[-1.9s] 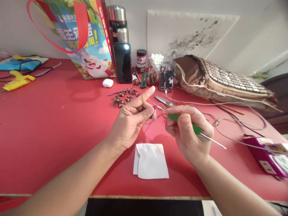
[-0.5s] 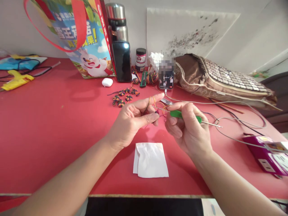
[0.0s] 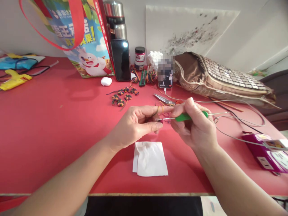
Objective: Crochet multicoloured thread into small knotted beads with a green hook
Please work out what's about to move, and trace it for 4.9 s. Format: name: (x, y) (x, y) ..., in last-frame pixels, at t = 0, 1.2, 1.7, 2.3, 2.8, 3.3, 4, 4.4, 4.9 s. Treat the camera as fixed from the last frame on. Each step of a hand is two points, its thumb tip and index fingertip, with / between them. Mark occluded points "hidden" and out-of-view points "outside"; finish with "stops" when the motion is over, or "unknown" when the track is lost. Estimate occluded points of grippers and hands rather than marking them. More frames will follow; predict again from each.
green-handled crochet hook: (192, 116) (180, 126) (170, 135) (189, 124) (195, 118) (194, 118) (189, 115) (189, 118) (185, 121)
small multicoloured crocheted thread piece: (160, 121) (155, 109) (156, 108) (154, 111) (155, 116) (158, 120) (157, 110) (157, 113) (157, 109)
left hand: (167, 124)/(179, 110) (164, 107)/(164, 94) (161, 106)/(159, 87) (158, 110)/(166, 100) (157, 116)/(170, 107) (163, 119)/(179, 105) (160, 111)/(162, 95) (161, 105)/(161, 96) (162, 107)/(161, 94)
right hand: (187, 98)/(174, 115) (163, 125)/(157, 115) (157, 123)/(151, 113) (171, 114)/(165, 119) (178, 107)/(176, 117) (182, 109)/(177, 119) (179, 102)/(171, 109) (179, 106)/(171, 112) (175, 111)/(167, 112)

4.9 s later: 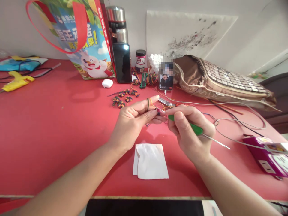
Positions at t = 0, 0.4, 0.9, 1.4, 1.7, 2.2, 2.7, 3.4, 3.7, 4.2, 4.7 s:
green-handled crochet hook: (185, 124) (182, 126) (182, 126) (182, 130) (183, 124) (193, 121) (200, 121) (190, 118) (188, 117) (181, 116) (163, 100)
small multicoloured crocheted thread piece: (158, 112) (156, 111) (156, 113) (159, 115) (155, 113) (153, 113) (153, 124) (161, 121) (159, 120) (162, 122) (154, 117)
left hand: (163, 109)/(161, 97) (162, 109)/(156, 92) (162, 113)/(154, 87) (165, 111)/(158, 91) (161, 111)/(155, 88) (158, 112)/(157, 90) (157, 124)/(169, 105) (166, 119)/(170, 101) (163, 115)/(171, 100) (165, 113)/(161, 125) (161, 111)/(154, 115)
right hand: (175, 113)/(167, 115) (171, 117)/(164, 113) (170, 116)/(163, 115) (167, 123)/(161, 116) (176, 114)/(166, 114) (184, 108)/(173, 113) (191, 108)/(182, 120) (179, 104)/(173, 114) (178, 102)/(171, 113) (168, 108)/(165, 110) (152, 119)/(160, 125)

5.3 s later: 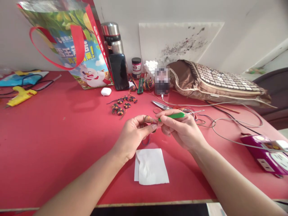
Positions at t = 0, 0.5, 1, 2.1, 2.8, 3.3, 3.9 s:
green-handled crochet hook: (172, 117) (173, 115) (179, 114) hidden (139, 122) hidden hidden
small multicoloured crocheted thread piece: (154, 127) (153, 127) (150, 125) (151, 123) (160, 119) (156, 120) (154, 120)
left hand: (167, 125)/(155, 124) (162, 128)/(155, 119) (157, 124)/(151, 113) (157, 117)/(152, 116) (135, 104)/(132, 110) (159, 117)/(157, 123) (160, 122)/(154, 122)
right hand: (160, 115)/(159, 119) (163, 114)/(161, 114) (165, 112)/(163, 114) (158, 113)/(155, 118) (158, 117)/(162, 117) (153, 120)/(158, 122) (152, 120)/(156, 121)

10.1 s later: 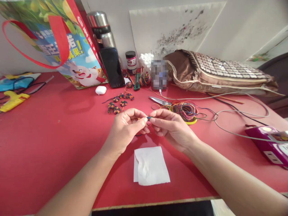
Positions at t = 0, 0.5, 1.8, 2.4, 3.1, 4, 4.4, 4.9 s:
left hand: (152, 119)/(146, 120) (153, 117)/(146, 119) (150, 118)/(146, 120) (150, 118)/(145, 120) (151, 118)/(146, 120) (152, 121)/(149, 113) (151, 115)/(146, 117) (153, 121)/(151, 128)
right hand: (148, 120)/(152, 117) (149, 119)/(152, 116) (148, 119)/(151, 118) (148, 120)/(151, 119) (148, 120)/(150, 118) (153, 114)/(155, 115) (145, 123)/(149, 126) (148, 120)/(152, 121)

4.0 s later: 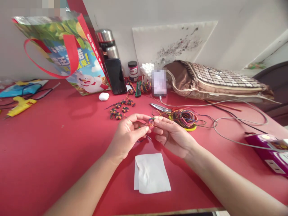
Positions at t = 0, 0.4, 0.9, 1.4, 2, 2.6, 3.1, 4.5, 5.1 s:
small multicoloured crocheted thread piece: (151, 122) (148, 124) (153, 127) (156, 124) (164, 118) (157, 126) (155, 128) (150, 123) (147, 124)
left hand: (153, 127)/(150, 120) (153, 121)/(147, 123) (154, 127)/(152, 134) (149, 118)/(146, 125) (145, 123)/(145, 133) (147, 118)/(148, 103) (146, 117)/(151, 118) (154, 124)/(154, 135) (147, 118)/(148, 125)
right hand: (154, 120)/(156, 121) (146, 129)/(151, 132) (149, 126)/(153, 128) (155, 124)/(156, 121) (163, 117)/(166, 115) (154, 125)/(158, 122) (152, 127)/(156, 125) (149, 123)/(154, 124) (147, 125)/(152, 124)

